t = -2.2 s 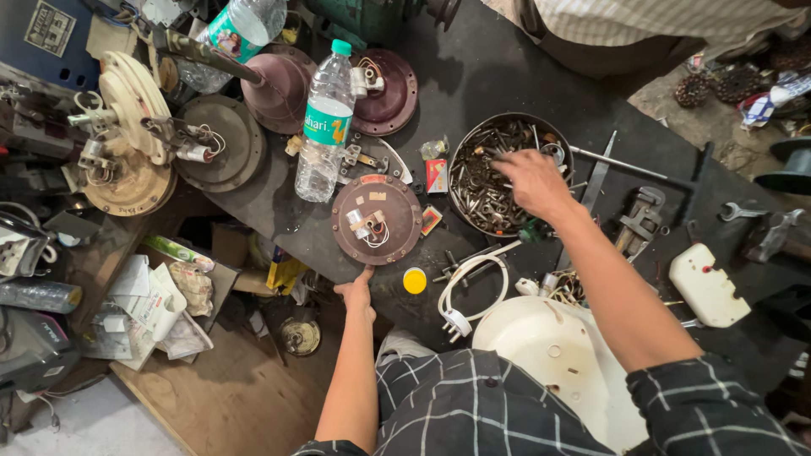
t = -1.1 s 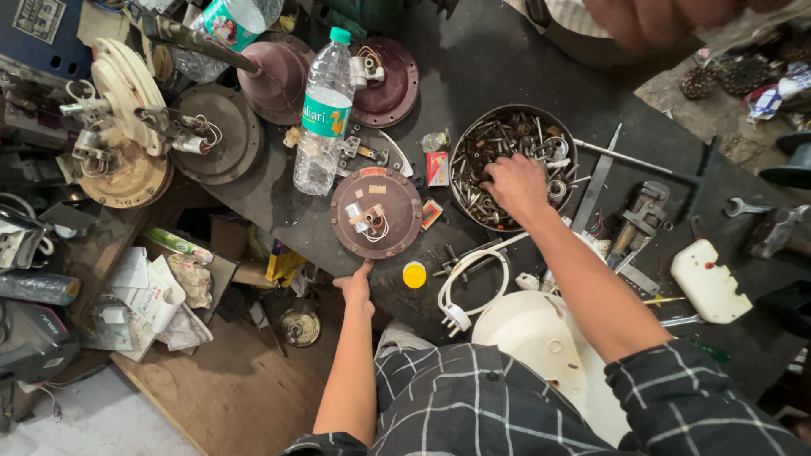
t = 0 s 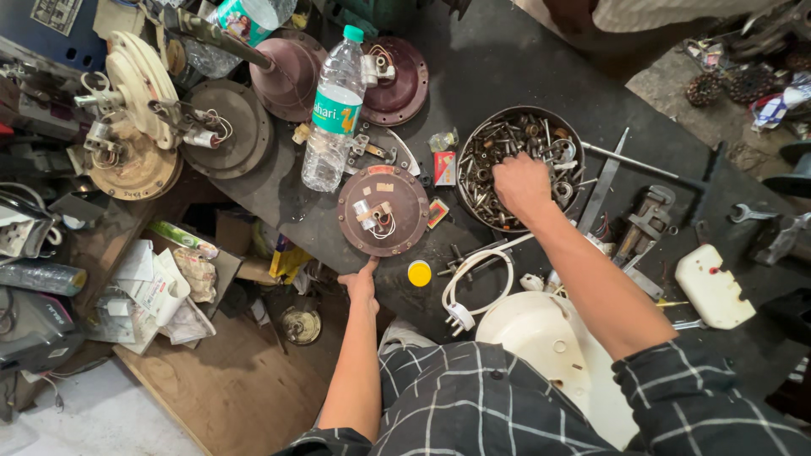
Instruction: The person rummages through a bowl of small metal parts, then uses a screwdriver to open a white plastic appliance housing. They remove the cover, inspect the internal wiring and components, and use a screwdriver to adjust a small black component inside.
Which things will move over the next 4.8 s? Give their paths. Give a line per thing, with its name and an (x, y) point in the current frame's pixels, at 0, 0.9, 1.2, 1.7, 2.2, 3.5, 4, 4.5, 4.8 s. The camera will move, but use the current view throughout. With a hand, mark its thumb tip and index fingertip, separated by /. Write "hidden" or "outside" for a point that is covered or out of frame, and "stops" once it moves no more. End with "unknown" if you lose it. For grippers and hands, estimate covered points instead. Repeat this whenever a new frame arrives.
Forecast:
left hand: (378, 254)/(345, 271) (378, 252)/(347, 268) (377, 251)/(347, 268) (338, 256)/(345, 273) stops
right hand: (503, 180)/(506, 181) (545, 198)/(531, 190) (540, 202)/(528, 192) (500, 183)/(488, 158) (517, 204)/(506, 185) (522, 193)/(522, 179) (520, 187)/(503, 172) (512, 193)/(506, 167) (480, 209)/(483, 178)

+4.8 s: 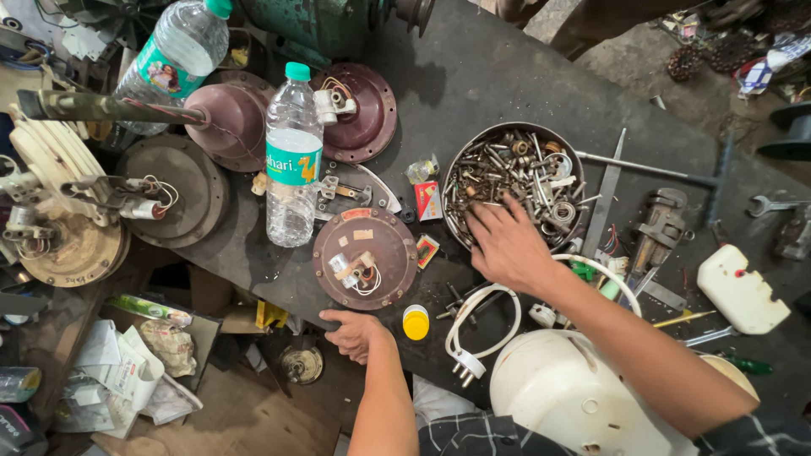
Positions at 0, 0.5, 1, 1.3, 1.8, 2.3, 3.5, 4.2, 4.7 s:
right hand: (475, 250)/(473, 213) (488, 229)/(495, 188) (504, 260)/(493, 230) (486, 243)/(489, 203) (504, 257)/(503, 238) (476, 233)/(474, 201) (511, 239)/(493, 201) (478, 212)/(467, 193) (530, 154)/(521, 144)

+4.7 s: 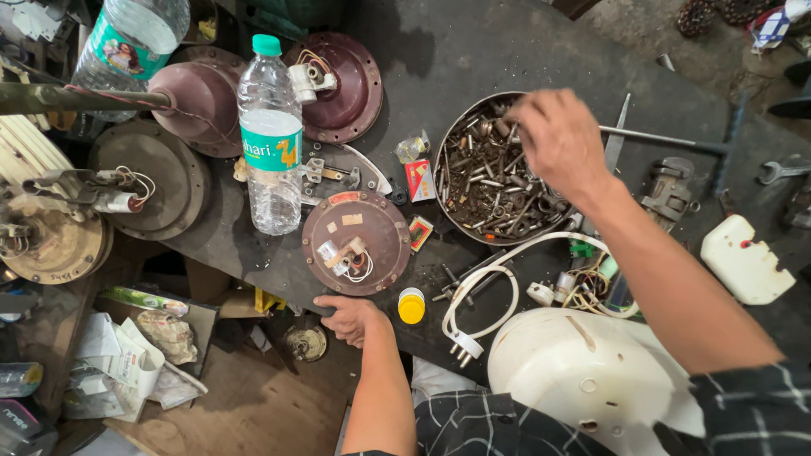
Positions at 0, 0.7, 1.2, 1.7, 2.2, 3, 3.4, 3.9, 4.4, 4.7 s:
right hand: (525, 129)/(515, 117) (493, 192)/(485, 163) (488, 233)/(466, 219) (474, 220)/(450, 200) (506, 225)/(498, 219) (463, 245)/(471, 199) (476, 232)/(488, 184) (459, 251)/(462, 205) (466, 245)/(462, 207) (521, 227)/(508, 204)

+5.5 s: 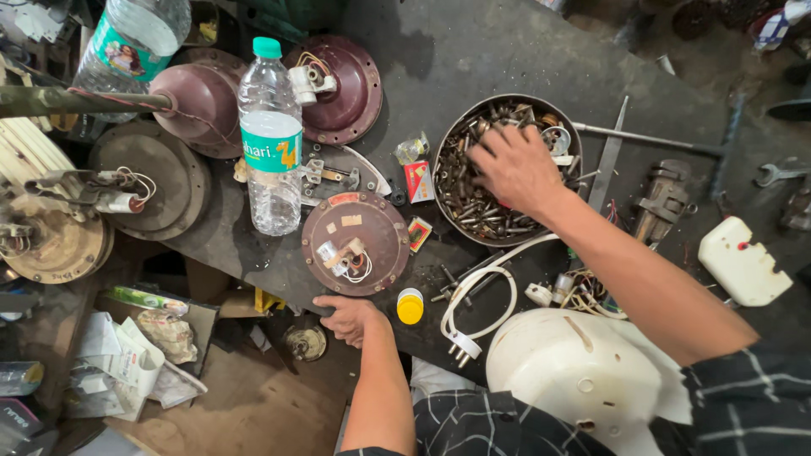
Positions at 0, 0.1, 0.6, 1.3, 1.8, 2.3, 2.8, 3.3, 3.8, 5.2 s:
right hand: (477, 182)/(476, 155) (474, 170)/(472, 142) (477, 225)/(444, 176) (491, 223)/(467, 204) (474, 172)/(475, 147) (474, 271)/(477, 222) (485, 282)/(474, 243) (459, 275)/(463, 219) (469, 271)/(474, 213) (492, 216)/(485, 204)

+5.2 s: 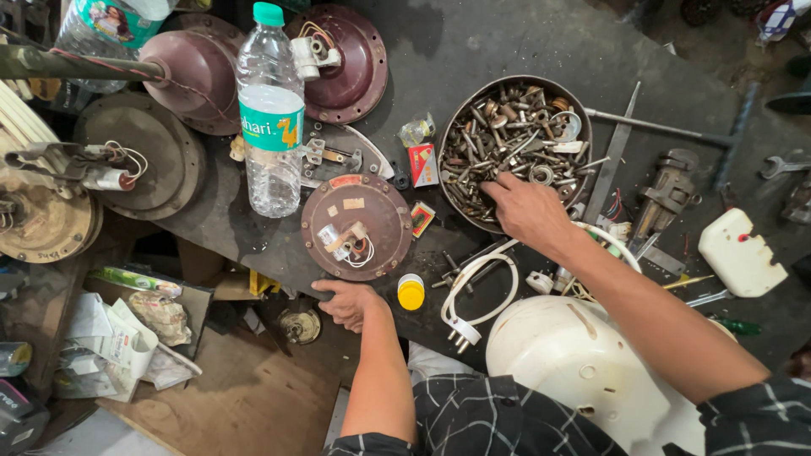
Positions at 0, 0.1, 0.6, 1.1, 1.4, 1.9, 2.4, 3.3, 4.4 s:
small metal screw: hidden hidden hidden hidden hidden hidden hidden (493, 218) (632, 230)
right hand: (499, 202)/(492, 190) (504, 201)/(500, 193) (515, 207)/(507, 193) (496, 209)/(495, 195) (507, 206)/(503, 195) (515, 214)/(509, 202) (495, 197)/(491, 196) (505, 226)/(501, 212) (634, 244)/(635, 229)

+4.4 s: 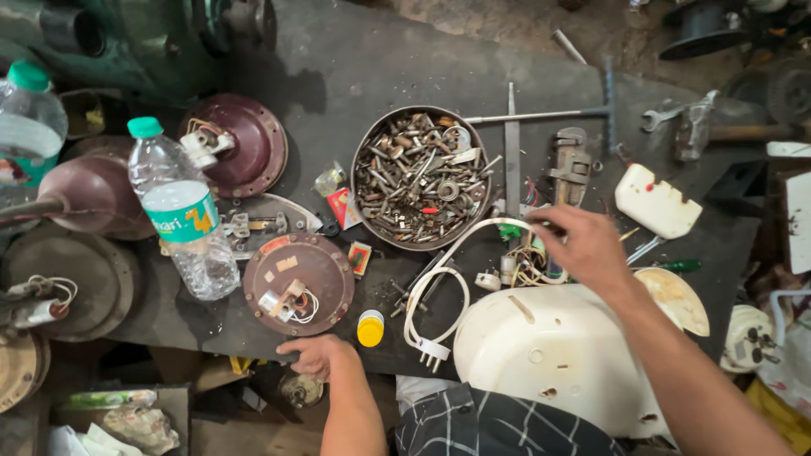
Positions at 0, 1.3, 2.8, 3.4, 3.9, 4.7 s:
white plastic appliance housing: (558, 357) (571, 372) (580, 373) stops
small metal screw: (528, 218) hidden (645, 262) (529, 328) (520, 319) (519, 318)
left hand: (279, 346)/(304, 353) (539, 382)/(507, 331) (563, 391)/(504, 331) (565, 403)/(490, 336) (564, 401)/(486, 335) (562, 399)/(485, 332)
right hand: (533, 230)/(531, 216) (684, 373)/(689, 331) (651, 263)/(648, 252) (541, 327)/(530, 312) (527, 320)/(513, 303) (524, 318)/(511, 303)

